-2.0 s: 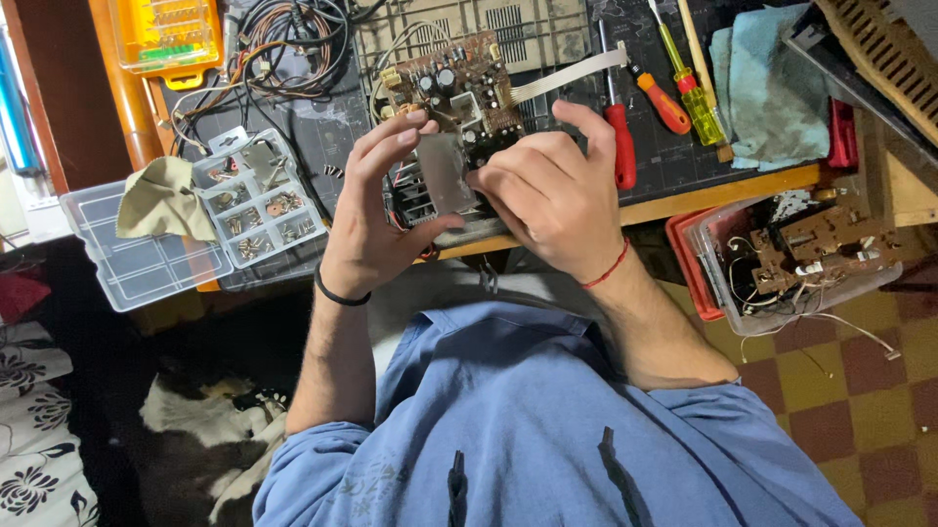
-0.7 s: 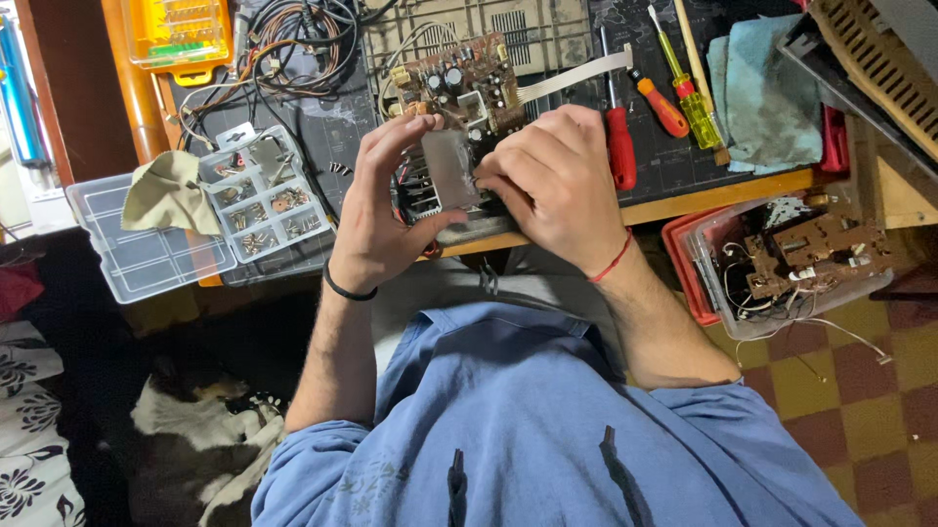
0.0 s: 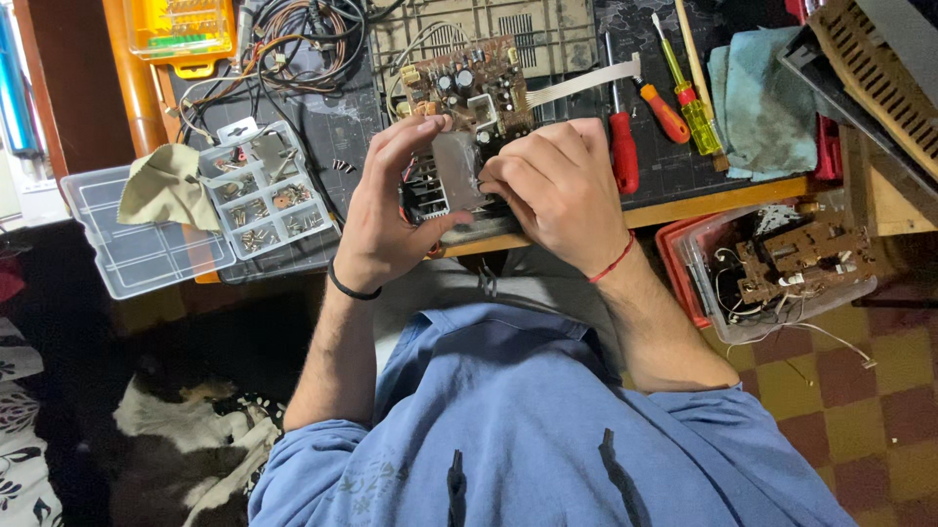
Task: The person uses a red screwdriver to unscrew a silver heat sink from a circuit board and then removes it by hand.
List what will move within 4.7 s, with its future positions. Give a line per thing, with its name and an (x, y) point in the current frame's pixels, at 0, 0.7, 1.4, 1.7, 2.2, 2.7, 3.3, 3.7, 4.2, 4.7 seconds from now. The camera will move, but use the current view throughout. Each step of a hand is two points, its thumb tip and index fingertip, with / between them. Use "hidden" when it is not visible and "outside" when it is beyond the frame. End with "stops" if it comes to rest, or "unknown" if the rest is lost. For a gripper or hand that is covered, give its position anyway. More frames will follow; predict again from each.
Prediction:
right hand: (482, 173)/(491, 170) (477, 174)/(489, 174) (480, 176)/(489, 174) (479, 181)/(484, 171) (475, 176)/(486, 170) (483, 176)/(493, 172) (485, 176)/(488, 175) (483, 185)/(484, 163) (491, 172)/(493, 170) (521, 175)/(526, 164)

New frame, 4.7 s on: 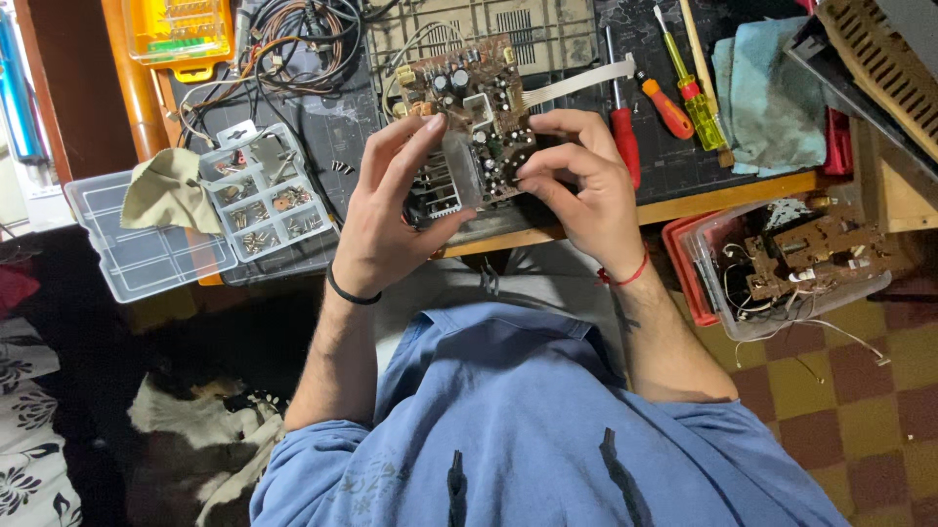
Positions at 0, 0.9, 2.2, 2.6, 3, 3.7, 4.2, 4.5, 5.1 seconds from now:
silver finned heat sink: (447, 176) (451, 167) (360, 136) (340, 151) (348, 142) stops
left hand: (473, 210)/(439, 122) (487, 208)/(448, 123) (402, 172)/(323, 94) (377, 184)/(323, 110) (372, 173)/(336, 102) (484, 197)/(474, 169) (490, 188)/(483, 185) (484, 184)/(476, 189) (476, 189)/(468, 194)
right hand: (518, 177)/(523, 166) (500, 179)/(504, 172) (512, 160)/(516, 160) (513, 159)/(515, 159) (501, 169)/(505, 170) (497, 178)/(503, 171) (495, 180)/(502, 175) (490, 188)/(497, 165) (491, 197)/(504, 149)

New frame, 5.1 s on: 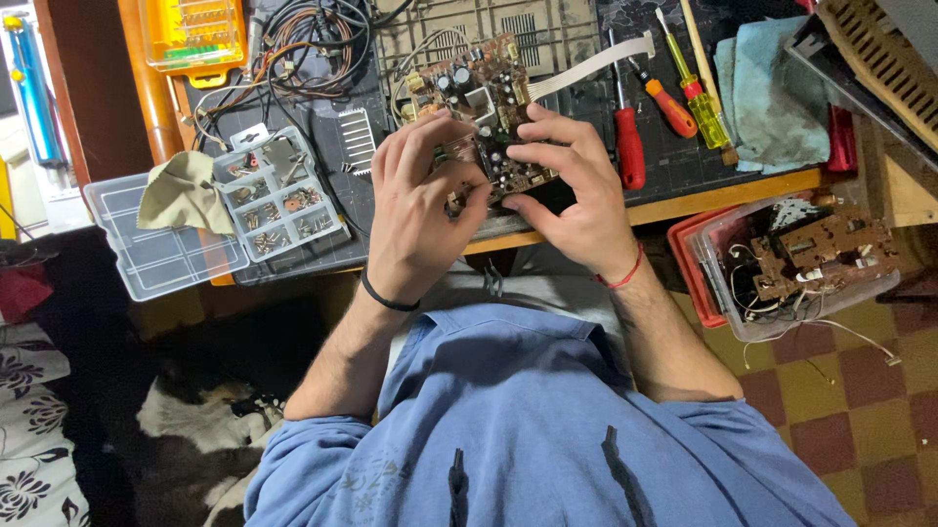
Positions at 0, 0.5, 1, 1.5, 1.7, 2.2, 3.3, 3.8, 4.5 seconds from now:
right hand: (497, 194)/(510, 147) (496, 194)/(509, 151) (494, 197)/(504, 170) (482, 199)/(496, 173) (485, 200)/(496, 167) (485, 197)/(500, 176) (485, 208)/(503, 167) (629, 135)/(642, 125) (625, 184)/(629, 134)

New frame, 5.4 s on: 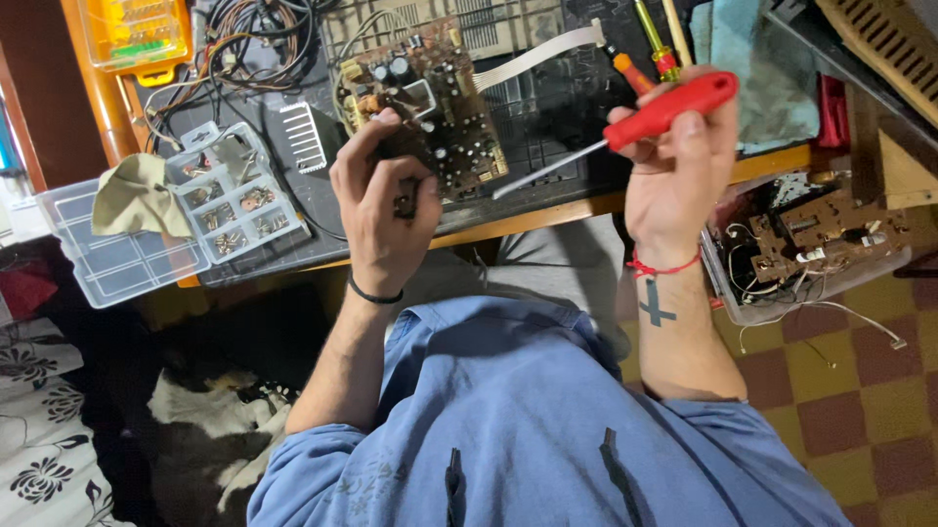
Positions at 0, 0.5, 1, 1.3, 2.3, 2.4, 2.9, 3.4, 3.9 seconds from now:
red-handled screwdriver: (633, 129) (583, 106) (578, 103) (570, 97) (575, 120) (574, 119) (576, 126) (572, 121) (572, 117)
left hand: (424, 176)/(424, 174) (424, 177)/(423, 175) (426, 177)/(424, 180) (426, 178)/(425, 176) (430, 181)/(419, 185) (429, 180)/(417, 184) (430, 180)/(418, 186) (430, 181)/(419, 184) (402, 184)/(394, 168)
right hand: (682, 118)/(689, 78) (633, 93)/(645, 54) (626, 89)/(630, 51) (614, 83)/(623, 40) (577, 118)/(573, 110) (574, 117)/(568, 111) (574, 126)/(575, 108) (576, 128)/(542, 113) (573, 126)/(546, 111)

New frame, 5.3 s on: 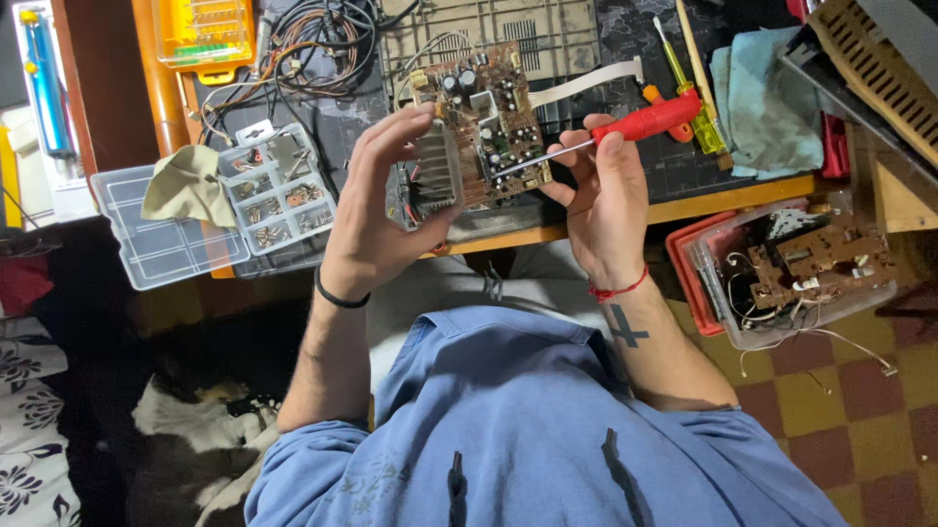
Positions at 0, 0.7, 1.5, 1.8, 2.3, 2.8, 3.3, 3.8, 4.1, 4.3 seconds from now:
brown circuit board with ribbon cable: (478, 126) (495, 121) (503, 125) (507, 128) (511, 124) (515, 121) (512, 120) (518, 118) (510, 118) (509, 118)
silver finned heat sink: (435, 165) (479, 151) (489, 162) (485, 169) (489, 167) (497, 165) (500, 167) (496, 165) (487, 165) (488, 168)
red-handled screwdriver: (616, 132) (619, 134) (622, 135) (622, 137) (620, 136) (626, 132) (619, 135) (636, 132) stops
left hand: (456, 203)/(426, 123) (493, 195)/(470, 112) (497, 196)/(497, 121) (502, 204)/(485, 129) (498, 208)/(474, 126) (514, 200)/(489, 121) (518, 203)/(501, 124) (511, 204)/(480, 125) (505, 204)/(465, 123) (503, 205)/(470, 127)

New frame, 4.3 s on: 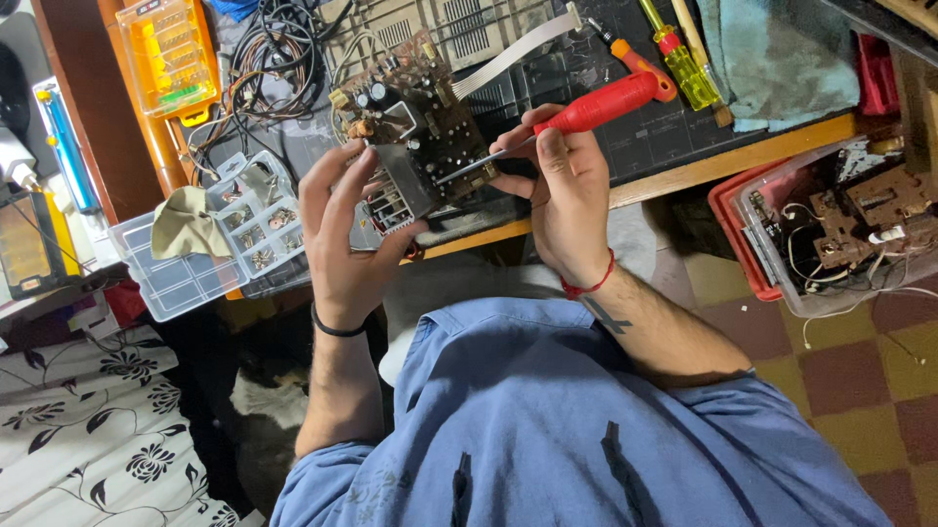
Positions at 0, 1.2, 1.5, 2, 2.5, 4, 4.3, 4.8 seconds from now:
silver finned heat sink: (399, 187) (399, 186) (403, 187) (400, 188) (399, 190) (403, 191) (400, 190) (383, 175)
left hand: (426, 221)/(364, 152) (426, 224)/(363, 149) (430, 222)/(375, 150) (428, 221)/(372, 148) (429, 222)/(371, 152) (433, 229)/(377, 161) (426, 232)/(368, 158) (397, 220)/(350, 141)
right hand: (551, 127)/(529, 116) (551, 133)/(530, 121) (548, 131)/(528, 119) (542, 122)/(528, 115) (540, 124)/(528, 114) (538, 131)/(527, 123) (534, 135)/(528, 125) (528, 132)/(522, 123)

